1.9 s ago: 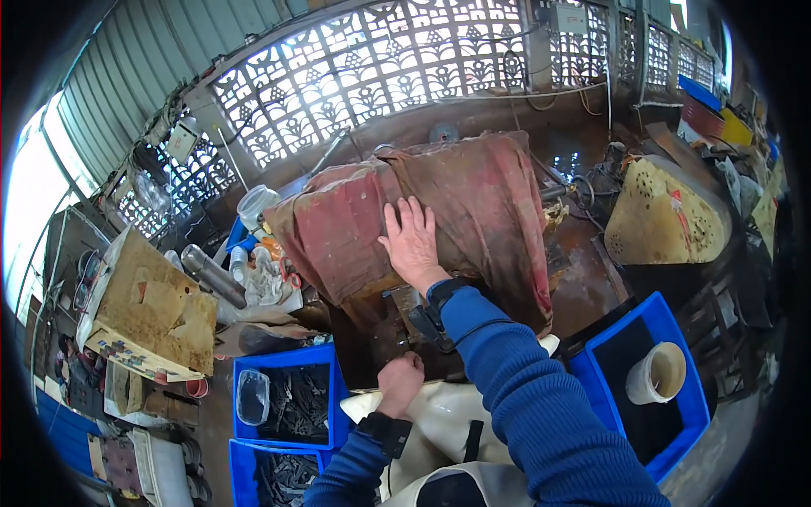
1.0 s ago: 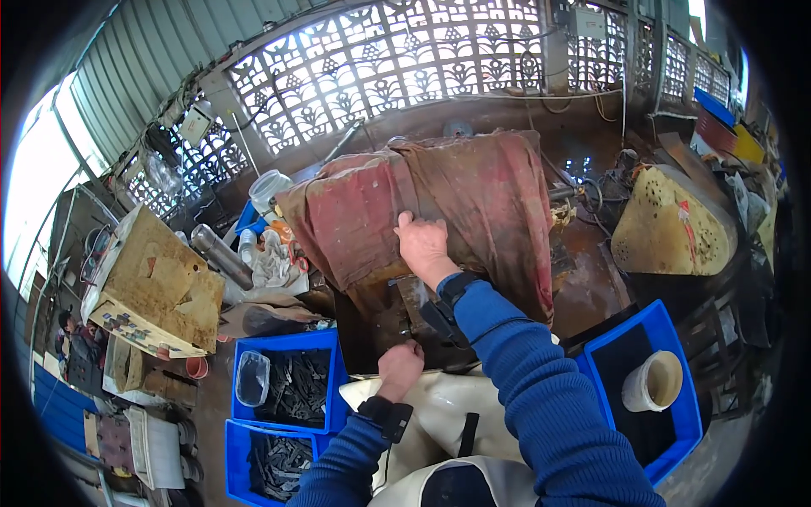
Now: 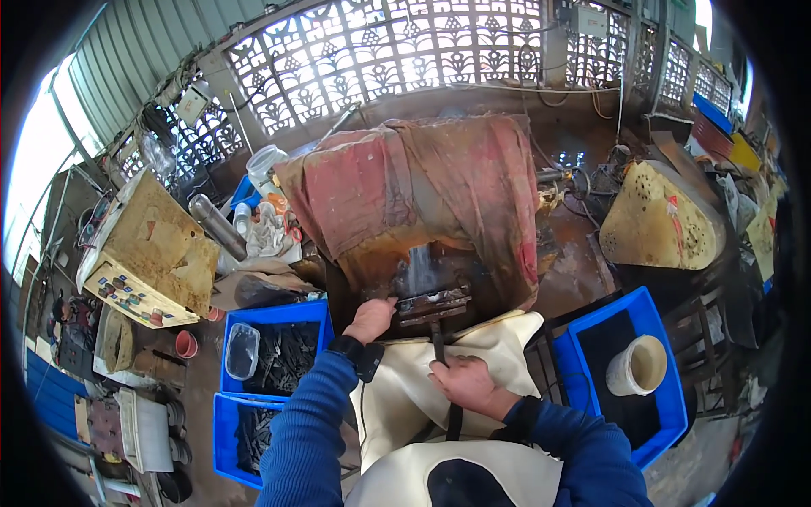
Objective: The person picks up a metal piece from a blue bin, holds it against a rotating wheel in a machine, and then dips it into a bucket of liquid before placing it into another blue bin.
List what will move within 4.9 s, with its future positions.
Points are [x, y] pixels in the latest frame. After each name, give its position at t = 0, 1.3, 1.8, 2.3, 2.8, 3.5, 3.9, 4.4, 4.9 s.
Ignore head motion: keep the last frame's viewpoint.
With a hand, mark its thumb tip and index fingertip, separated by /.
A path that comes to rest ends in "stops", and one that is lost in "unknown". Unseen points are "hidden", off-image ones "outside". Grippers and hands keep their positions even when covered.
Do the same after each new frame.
flat dark metal piece: [399, 302] [412, 296] [401, 274] [459, 253] [476, 278] [476, 280] [473, 280] [408, 278] [444, 270]
flat dark metal piece: hidden hidden hidden hidden hidden hidden [274, 349] [358, 293] [409, 282]
left hand: [390, 311]/[393, 306] [396, 303]/[401, 302] [385, 293]/[384, 291] [338, 317]/[340, 314] [307, 366]/[306, 368] [315, 364]/[315, 361] [286, 358]/[281, 354] [343, 295]/[347, 291] [391, 297]/[396, 288]
right hand: [434, 377]/[441, 372] [431, 292]/[435, 292] [422, 266]/[429, 263] [454, 266]/[455, 264] [476, 286]/[480, 280] [472, 287]/[478, 281] [471, 287]/[477, 283] [404, 292]/[405, 289] [443, 282]/[447, 279]

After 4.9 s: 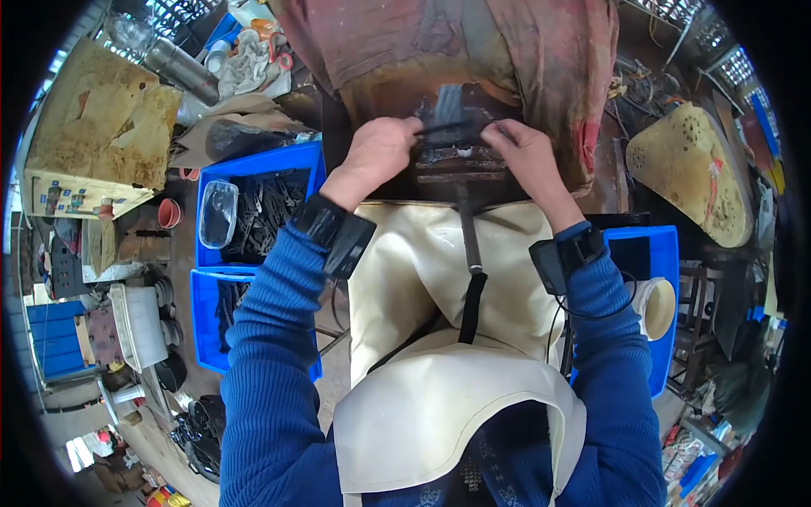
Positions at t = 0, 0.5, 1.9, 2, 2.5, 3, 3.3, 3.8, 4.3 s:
hinged metal clamp with lever handle: [461, 185] [461, 185] [453, 114] [450, 111] [448, 101] stops
flat dark metal piece: [492, 123] [529, 139] [527, 140] [528, 139] [526, 140] hidden hidden hidden hidden
left hand: [413, 145]/[421, 134] [406, 155]/[426, 145] [462, 66]/[459, 39] [456, 44]/[451, 20] [412, 58]/[398, 27] [231, 248]/[231, 242] [236, 288]/[237, 283] [279, 308]/[278, 310] [273, 308]/[273, 310]
right hand: [489, 138]/[493, 137] [530, 150]/[538, 152] [531, 151]/[540, 158] [531, 151]/[539, 157] [529, 149]/[538, 156] [537, 148]/[546, 150] [542, 147]/[548, 140] [542, 145]/[549, 142] [534, 146]/[540, 142]

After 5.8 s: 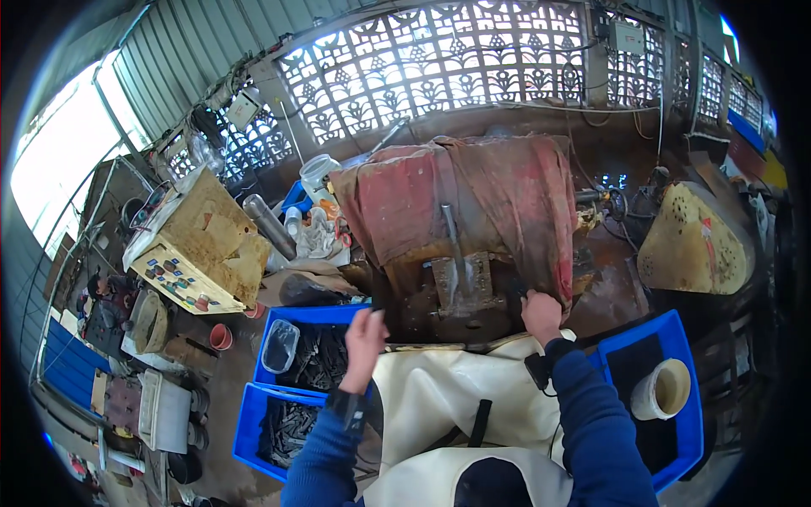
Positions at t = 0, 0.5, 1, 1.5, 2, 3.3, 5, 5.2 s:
flat dark metal piece: [521, 292] [521, 290] [520, 290] [522, 289] [523, 289] [434, 202] stops
flat dark metal piece: [375, 304] [439, 306] stops
left hand: [377, 316]/[379, 315] [427, 316]/[432, 309] [429, 317]/[433, 309] [430, 318]/[430, 311] [430, 318]/[427, 315] stops
right hand: [524, 300]/[530, 303] [522, 300]/[530, 302] [522, 300]/[530, 303] [523, 301]/[530, 303] [524, 298]/[531, 300] [440, 208]/[450, 208] [445, 210]/[449, 209] [448, 210]/[449, 210]

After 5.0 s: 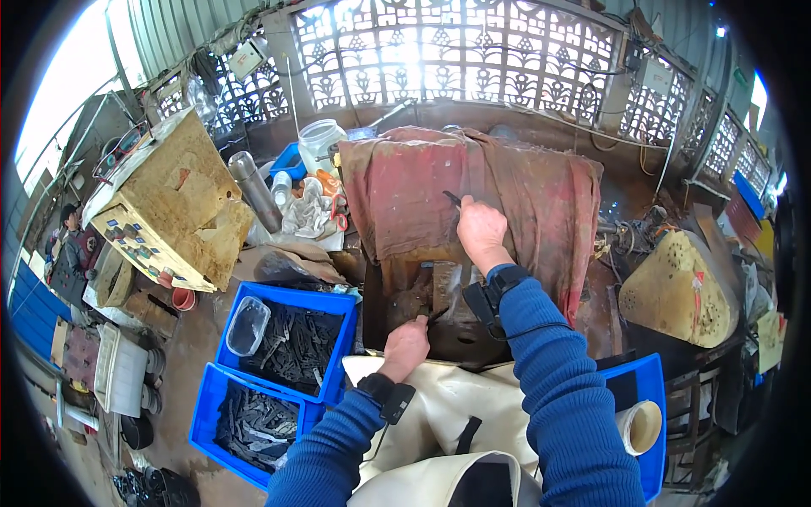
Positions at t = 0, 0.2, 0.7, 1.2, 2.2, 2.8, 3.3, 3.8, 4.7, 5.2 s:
hinged metal clamp with lever handle: [464, 279] [463, 280] [461, 281] [468, 333] [468, 351] [468, 351] [468, 351] [468, 351] [470, 329] [471, 277]
flat dark metal piece: [455, 199] [455, 200] [462, 196] [469, 366] [511, 339] [500, 318] [526, 308] stops
flat dark metal piece: [436, 316] [436, 316] [435, 308] [415, 276] [439, 293] [457, 309] [459, 311] [457, 318] [469, 305] hidden
left hand: [425, 329]/[423, 326] [426, 329]/[423, 326] [421, 332]/[426, 319] [406, 309]/[419, 293] [426, 316]/[421, 318] [454, 340]/[459, 324] [433, 316]/[449, 309] [429, 321]/[444, 317] [470, 365]/[480, 349] [471, 238]/[466, 212]
right hand: [466, 212]/[470, 212] [469, 212]/[470, 213] [468, 208]/[473, 211] [469, 362]/[473, 353] [494, 343]/[490, 339] [496, 318]/[498, 308] [528, 317]/[532, 306] [524, 320]/[528, 312] stops

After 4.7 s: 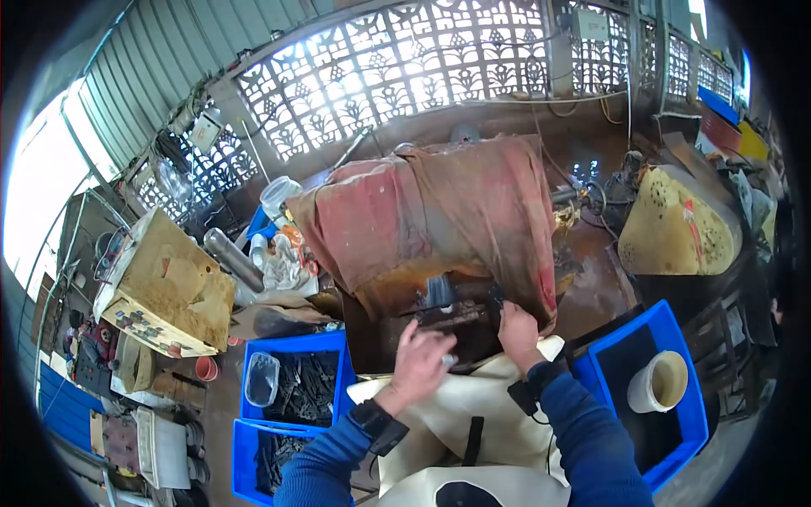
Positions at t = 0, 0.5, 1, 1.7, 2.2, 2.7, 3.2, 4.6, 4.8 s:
hinged metal clamp with lever handle: [444, 330] [437, 281] stops
flat dark metal piece: [498, 300] [499, 295] [499, 297] [506, 287] [514, 292] [507, 294] [520, 289] stops
left hand: [451, 363]/[455, 346] [426, 246]/[414, 224] [425, 260]/[408, 238] [299, 385]/[296, 378] [322, 390]/[321, 384] [318, 369]/[308, 371] [308, 378]/[303, 375] [306, 380]/[307, 381] [302, 392]/[300, 390]
right hand: [503, 314]/[506, 311] [504, 310]/[506, 305] [506, 310]/[508, 309] [510, 299]/[514, 296] [517, 302]/[520, 296] [509, 305]/[511, 307] [520, 303]/[520, 303] [518, 299]/[521, 295] [511, 299]/[514, 295]

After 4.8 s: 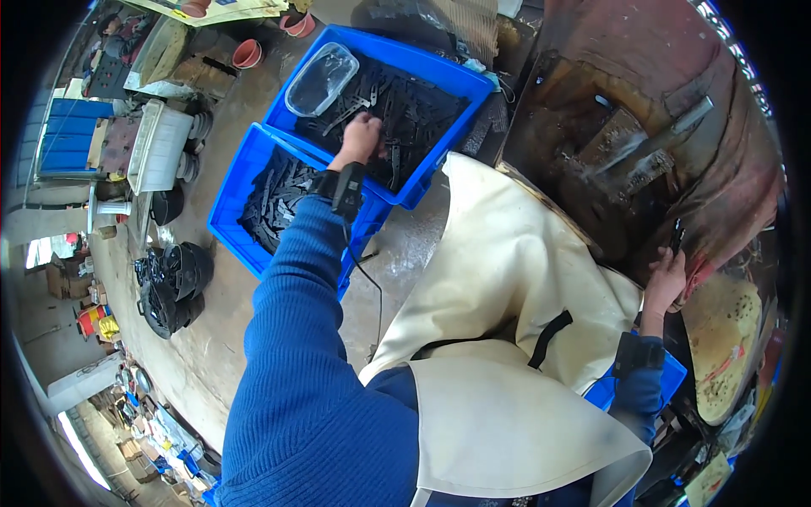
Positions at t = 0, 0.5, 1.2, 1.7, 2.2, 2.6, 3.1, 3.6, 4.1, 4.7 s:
flat dark metal piece: [675, 240] [671, 230] [668, 221] [663, 218] [661, 215] [659, 218] [651, 218] [650, 218] [648, 217] [658, 216]
flat dark metal piece: hidden hidden [366, 124] [392, 162] [385, 151] [371, 142] [477, 105] [550, 132] [565, 131] [570, 128]
left hand: [350, 124]/[347, 121] [383, 152]/[379, 149] [375, 137]/[376, 139] [391, 176]/[386, 167] [386, 164]/[378, 163] [372, 157]/[368, 153] [474, 124]/[471, 130] [542, 142]/[561, 104] [539, 143]/[557, 138] [547, 153]/[555, 147]
right hand: [662, 233]/[662, 229] [664, 240]/[664, 239] [661, 235]/[661, 234] [658, 233]/[659, 233] [656, 232]/[658, 235] [653, 233]/[652, 237] [645, 235]/[645, 233] [642, 233]/[637, 232] [642, 238]/[638, 235] [647, 228]/[644, 230]

